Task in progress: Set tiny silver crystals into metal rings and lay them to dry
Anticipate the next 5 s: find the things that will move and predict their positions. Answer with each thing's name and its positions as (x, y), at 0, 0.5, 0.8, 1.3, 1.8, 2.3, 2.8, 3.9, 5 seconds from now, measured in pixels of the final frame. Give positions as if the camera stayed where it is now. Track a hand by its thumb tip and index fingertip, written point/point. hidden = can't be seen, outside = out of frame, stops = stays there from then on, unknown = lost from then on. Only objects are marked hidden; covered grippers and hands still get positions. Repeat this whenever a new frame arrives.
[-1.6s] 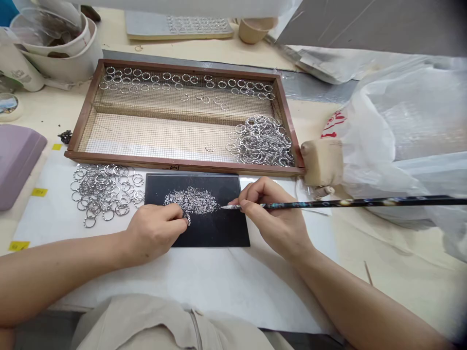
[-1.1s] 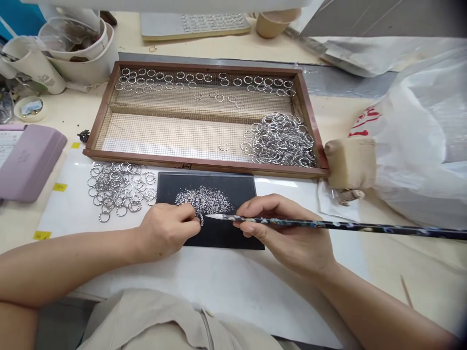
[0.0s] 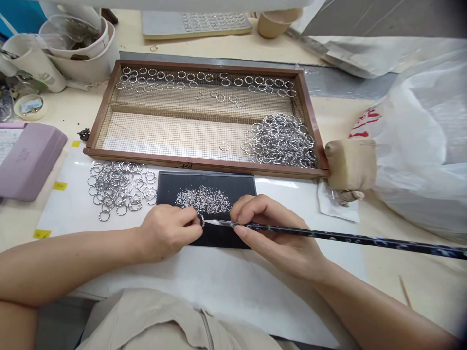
black patterned pencil with white wax tip: (336, 236) (337, 236) (337, 235) (336, 233) (336, 228) (336, 225) (379, 210) (339, 221) (335, 227)
right hand: (238, 222)/(247, 228) (236, 223)/(245, 228) (237, 221)/(246, 228) (236, 220)/(245, 227) (237, 219)/(246, 223) (242, 215)/(252, 223) (255, 201)/(271, 208) (245, 212)/(257, 222) (236, 218)/(247, 227)

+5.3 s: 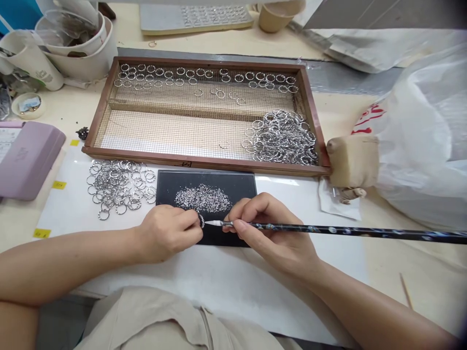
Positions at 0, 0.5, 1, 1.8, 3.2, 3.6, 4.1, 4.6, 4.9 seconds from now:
black patterned pencil with white wax tip: (336, 230) (337, 224) (337, 224) (334, 236) (382, 197) (384, 198) (371, 204) (336, 231) (333, 234)
right hand: (237, 220)/(248, 226) (236, 216)/(248, 225) (235, 217)/(246, 225) (235, 221)/(247, 229) (259, 197)/(278, 206) (255, 197)/(269, 204) (255, 195)/(271, 206) (236, 217)/(249, 226) (235, 219)/(249, 229)

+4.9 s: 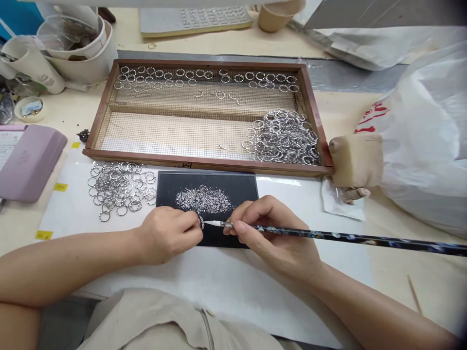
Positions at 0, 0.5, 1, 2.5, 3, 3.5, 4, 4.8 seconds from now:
black patterned pencil with white wax tip: (336, 236) (335, 238) (334, 237) (383, 198) (381, 196) (377, 202) (374, 215) (373, 206)
right hand: (236, 221)/(250, 231) (236, 223)/(250, 232) (237, 224)/(250, 232) (255, 200)/(272, 207) (257, 199)/(274, 206) (256, 197)/(274, 204) (257, 201)/(273, 206) (259, 197)/(274, 203)

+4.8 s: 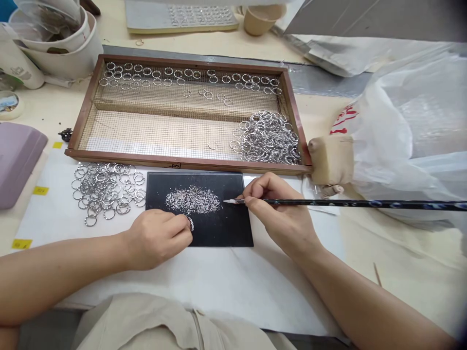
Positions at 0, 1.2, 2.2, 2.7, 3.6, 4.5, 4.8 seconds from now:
black patterned pencil with white wax tip: (344, 203) (301, 212) (308, 215) (312, 223) (313, 222) (318, 228) (303, 239)
right hand: (245, 197)/(259, 202) (221, 214)/(235, 222) (220, 215)/(235, 222) (221, 217)/(239, 226) (222, 217)/(238, 227) (238, 214)/(248, 219) unknown

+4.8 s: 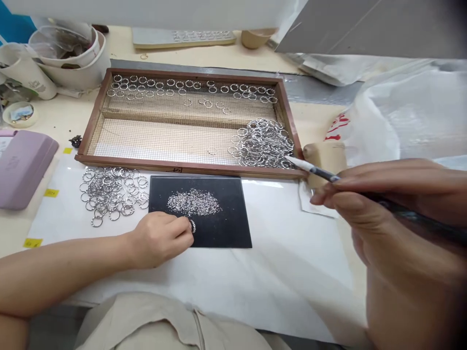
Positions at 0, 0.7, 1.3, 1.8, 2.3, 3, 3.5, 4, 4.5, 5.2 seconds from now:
black patterned pencil with white wax tip: (300, 249) (285, 300) stops
wooden toothpick: (379, 281) (379, 281) (379, 281) (379, 281) (379, 281) (361, 237) (220, 219) (208, 225) (206, 229) (206, 229)
tan tape-wrapped block: (325, 159) (325, 159) (328, 164) (385, 147) (338, 166) stops

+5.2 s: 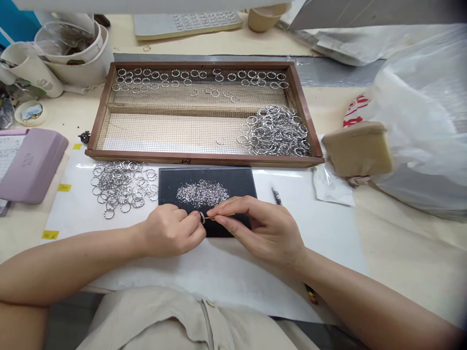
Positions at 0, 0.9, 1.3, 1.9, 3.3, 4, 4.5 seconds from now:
wooden toothpick: (219, 217) (224, 214) (225, 209) (223, 210) (222, 209) (222, 210) (265, 211)
right hand: (219, 216)/(216, 220) (223, 218)/(223, 216) (225, 210)/(235, 210) (221, 209)/(230, 207) (219, 208)/(228, 207) (219, 209)/(229, 208) (265, 215)/(277, 218)

